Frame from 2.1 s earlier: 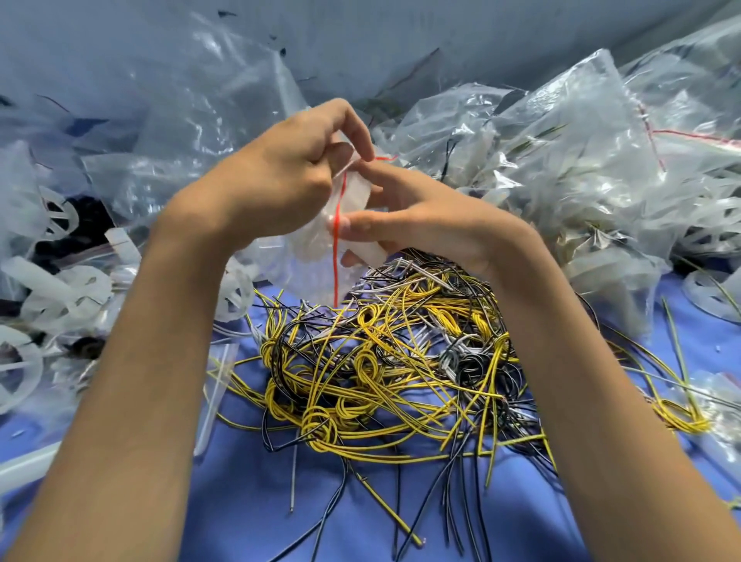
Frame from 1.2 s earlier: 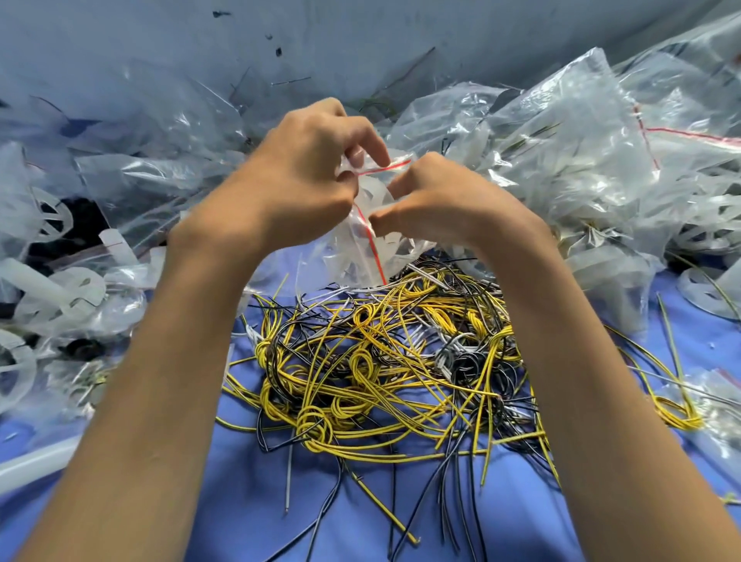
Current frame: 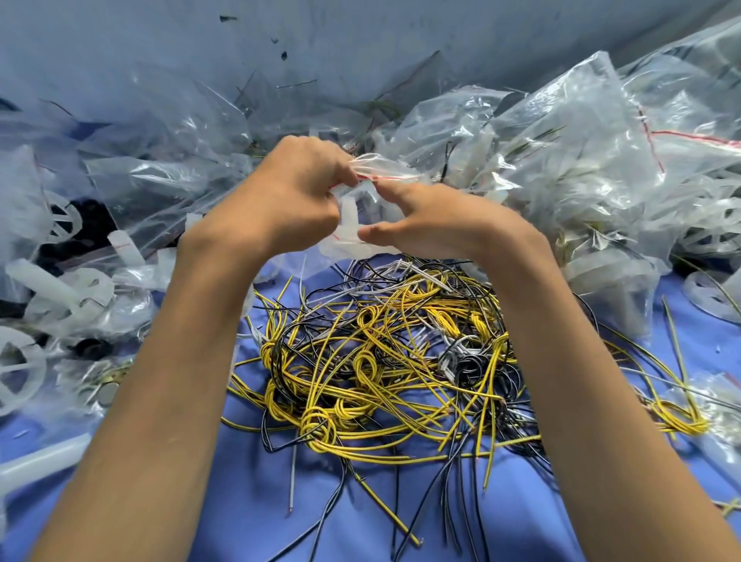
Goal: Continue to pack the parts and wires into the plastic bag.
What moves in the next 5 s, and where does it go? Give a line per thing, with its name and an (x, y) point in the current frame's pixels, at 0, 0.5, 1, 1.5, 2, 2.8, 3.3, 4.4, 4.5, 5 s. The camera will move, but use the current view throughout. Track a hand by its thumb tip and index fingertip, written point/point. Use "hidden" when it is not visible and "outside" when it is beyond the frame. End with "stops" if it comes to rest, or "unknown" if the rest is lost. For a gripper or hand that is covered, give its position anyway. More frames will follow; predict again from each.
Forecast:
clear zip bag with red seal: (359, 214) (356, 239) (358, 240) (357, 240) (368, 259) (368, 256) (372, 236) (347, 235) (348, 238) (362, 234)
white spoked plastic wheel: (353, 229) (347, 254) (340, 254) (331, 253) (339, 260) (330, 253) (343, 261) (324, 248) (325, 248) (331, 250)
large white spoked plastic wheel: (227, 294) (227, 294) (227, 294) (220, 294) (305, 210) (382, 196) (389, 224) (355, 246) (356, 249) (374, 251)
left hand: (326, 187)/(354, 185) (314, 237)/(383, 234) (258, 256)/(283, 243) (260, 288)/(279, 277) (344, 162)/(345, 163) (357, 145)/(355, 178) (344, 214)/(361, 193) (323, 183)/(363, 158) (326, 190)/(373, 165) (283, 217)/(300, 225)
right hand: (353, 229)/(365, 174) (367, 276)/(346, 217) (364, 299)/(345, 196) (344, 257)/(356, 231) (353, 187)/(328, 209) (381, 153)/(370, 187) (385, 194)/(389, 216) (366, 237)/(365, 243) (362, 241)/(354, 229) (376, 286)/(371, 176)

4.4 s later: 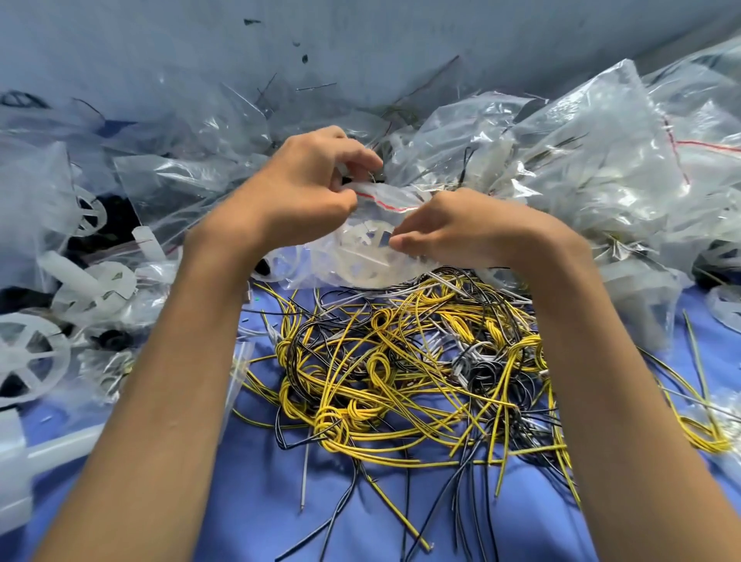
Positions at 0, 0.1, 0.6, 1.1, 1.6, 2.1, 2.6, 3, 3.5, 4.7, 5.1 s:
clear zip bag with red seal: (365, 238) (366, 240) (380, 237) (385, 249) (392, 246) (389, 245) (391, 245) (391, 243) (391, 253) (392, 162) (372, 217)
large white spoked plastic wheel: (380, 249) (382, 252) (399, 254) (411, 262) (412, 260) (413, 258) (416, 261) (414, 258) (418, 264) (402, 186) (381, 226)
small white plastic wheel: (272, 264) (272, 264) (272, 264) (273, 250) (317, 242) stops
small black plastic ring: hidden hidden hidden hidden hidden hidden hidden hidden (388, 192) (379, 193) (365, 225)
left hand: (343, 186)/(384, 162) (346, 192)/(393, 168) (302, 218)/(318, 225) (270, 231)/(244, 245) (266, 248)/(293, 241) (278, 267)/(289, 245) (276, 267)/(264, 254) (271, 268)/(261, 255) (403, 207)/(388, 180) (345, 186)/(350, 117) (324, 224)/(359, 196)
right hand: (384, 240)/(382, 246) (380, 243)/(371, 231) (392, 289)/(390, 179) (385, 289)/(386, 196) (384, 274)/(395, 190) (385, 271)/(396, 191) (393, 238)/(388, 201) (390, 228)/(384, 233) (391, 208)/(382, 228) (379, 218)/(375, 191) (399, 232)/(397, 179)

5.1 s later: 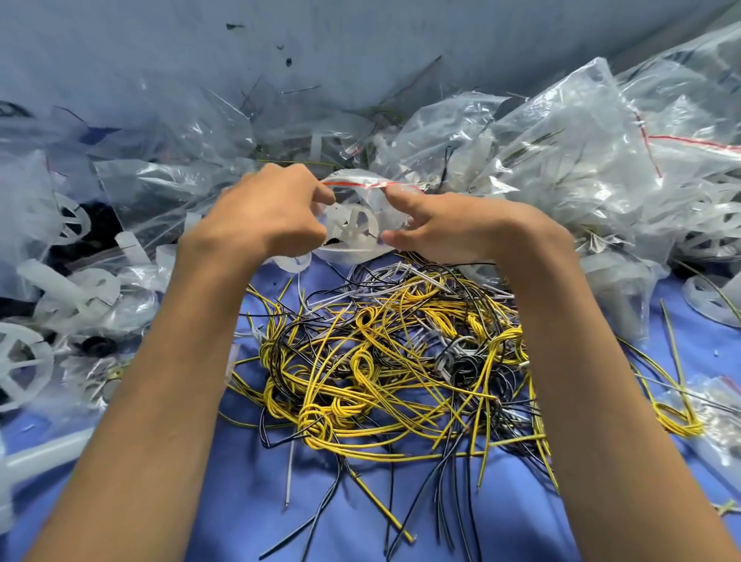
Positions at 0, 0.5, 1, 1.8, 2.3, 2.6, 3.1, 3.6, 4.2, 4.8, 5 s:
clear zip bag with red seal: (353, 218) (355, 244) (347, 241) (348, 242) (359, 254) (368, 267) (370, 268) (370, 265) (364, 249) (374, 232) (375, 219)
large white spoked plastic wheel: (353, 227) (346, 247) (338, 248) (338, 250) (344, 259) (354, 273) (356, 272) (352, 270) (347, 259) (370, 243) (363, 243)
small black plastic ring: (345, 226) (329, 266) (325, 269) (325, 271) (328, 274) (332, 278) (334, 280) (333, 283) (334, 271) hidden hidden
white wire bundle: hidden hidden hidden (443, 191) (421, 223) (387, 223) (376, 224) (374, 227) (385, 225) (378, 218) (372, 237)
left hand: (305, 226)/(340, 198) (293, 253)/(326, 234) (307, 228)/(311, 235) (320, 216)/(317, 236) (353, 235)/(361, 223) (391, 256)/(383, 228) (381, 232)/(356, 249) (376, 231)/(362, 257) (355, 229)/(353, 208) (342, 207)/(368, 183) (353, 207)/(370, 182)
right hand: (379, 232)/(376, 181) (390, 207)/(385, 216) (419, 281)/(413, 260) (455, 200)/(460, 204) (434, 228)/(426, 226) (395, 209)/(401, 231) (378, 211)/(383, 234) (375, 209)/(377, 238) (405, 225)/(390, 231) (406, 222)/(402, 239) (350, 264)/(352, 242)

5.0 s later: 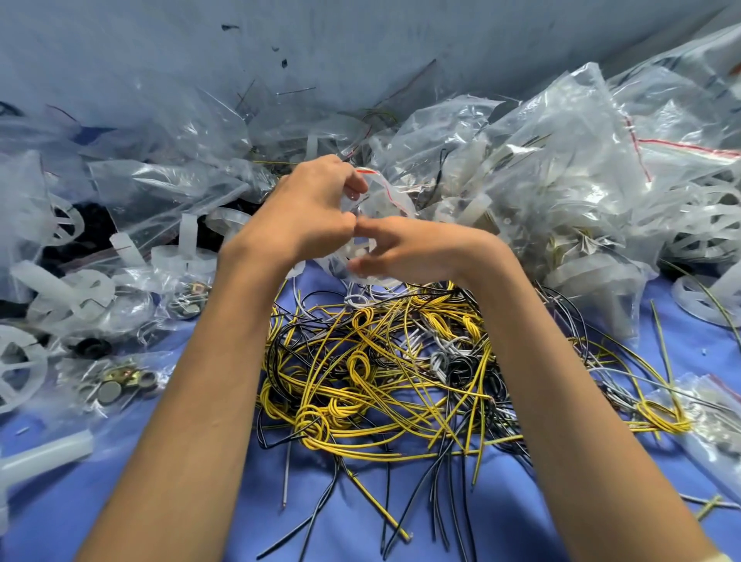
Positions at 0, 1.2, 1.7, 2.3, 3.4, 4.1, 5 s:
clear zip bag with red seal: (370, 220) (377, 242) (380, 248) (386, 261) (383, 256) (372, 265) (371, 253)
large white spoked plastic wheel: (359, 243) (357, 254) (357, 259) hidden hidden (354, 268) (351, 268)
white wire bundle: (368, 238) (389, 277) (388, 280) (391, 278) (386, 281) stops
black wire bundle: hidden (446, 291) (450, 274) (401, 226) (404, 215) (409, 204) (385, 243)
left hand: (349, 208)/(366, 183) (349, 217)/(372, 202) (369, 227)/(385, 222) (408, 220)/(413, 242) (399, 233)/(394, 245) (418, 208)/(407, 237) (368, 249)/(369, 241)
right hand: (346, 265)/(348, 242) (430, 285)/(437, 270) (449, 271)/(445, 271) (398, 239)/(391, 227) (414, 197)/(421, 225) (398, 182)/(404, 200) (386, 241)/(409, 262)

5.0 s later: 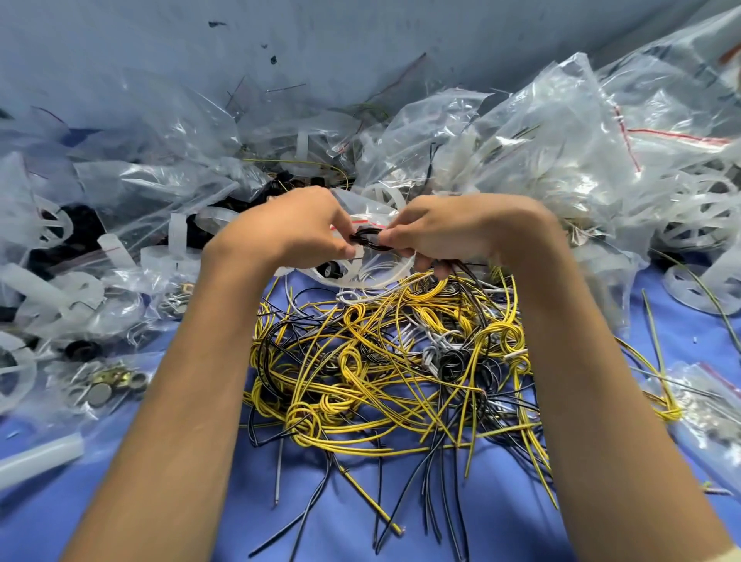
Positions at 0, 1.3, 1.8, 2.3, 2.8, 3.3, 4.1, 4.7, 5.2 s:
clear zip bag with red seal: (361, 249) (366, 245) (361, 247) (367, 237) (369, 237) (365, 236) (371, 213) (371, 208) (374, 235)
large white spoked plastic wheel: (342, 264) (359, 253) (359, 250) (359, 247) (358, 244) (355, 244) hidden hidden (362, 241)
small black plastic ring: (330, 269) (349, 265) (346, 263) (343, 260) (342, 258) (339, 258) hidden hidden hidden
black wire bundle: (370, 238) (371, 245) (364, 247) (354, 254) (354, 255) (349, 254) hidden hidden hidden
yellow wire bundle: (424, 286) (424, 286) (424, 286) (424, 286) (427, 284) (434, 268) (420, 288) (412, 242) (415, 267)
left hand: (358, 245)/(360, 237) (339, 232)/(366, 222) (348, 227)/(374, 212) (346, 229)/(375, 195) (338, 215)/(369, 202) (343, 218)/(360, 199) (411, 267)/(375, 285) (385, 266)/(384, 278) (351, 282)/(336, 309)
right hand: (375, 237)/(398, 257) (378, 277)/(416, 263) (358, 235)/(355, 240) (372, 257)/(339, 257) (433, 275)/(451, 274) (457, 260)/(438, 247) (434, 296)/(426, 282) (440, 240)/(420, 231) (460, 269)/(458, 267)

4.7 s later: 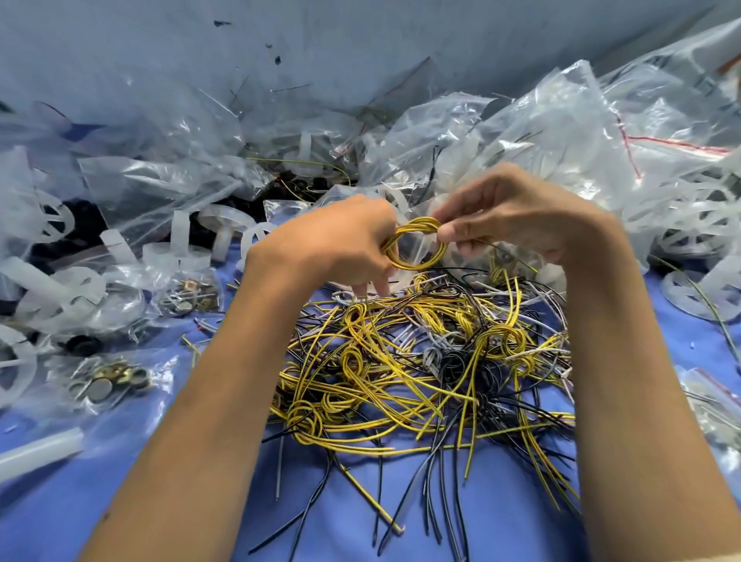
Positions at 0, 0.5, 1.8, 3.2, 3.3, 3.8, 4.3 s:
clear zip bag with red seal: (376, 209) (378, 235) (378, 235) (350, 248) (348, 247) (355, 244) (361, 233)
large white spoked plastic wheel: hidden (366, 241) hidden (353, 254) (352, 255) (350, 256) hidden
yellow wire bundle: (416, 243) (418, 268) (398, 250) (396, 197) (387, 209) (358, 228) hidden
left hand: (387, 267)/(387, 279) (354, 282)/(339, 308) (367, 254)/(362, 270) (382, 224)/(368, 213) (360, 242)/(356, 220) (349, 212)/(349, 212) (339, 219)/(342, 214)
right hand: (443, 241)/(424, 233) (462, 272)/(460, 269) (424, 254)/(421, 265) (392, 229)/(373, 241) (383, 235)/(371, 256) (357, 232)/(362, 255) (329, 216)/(318, 232)

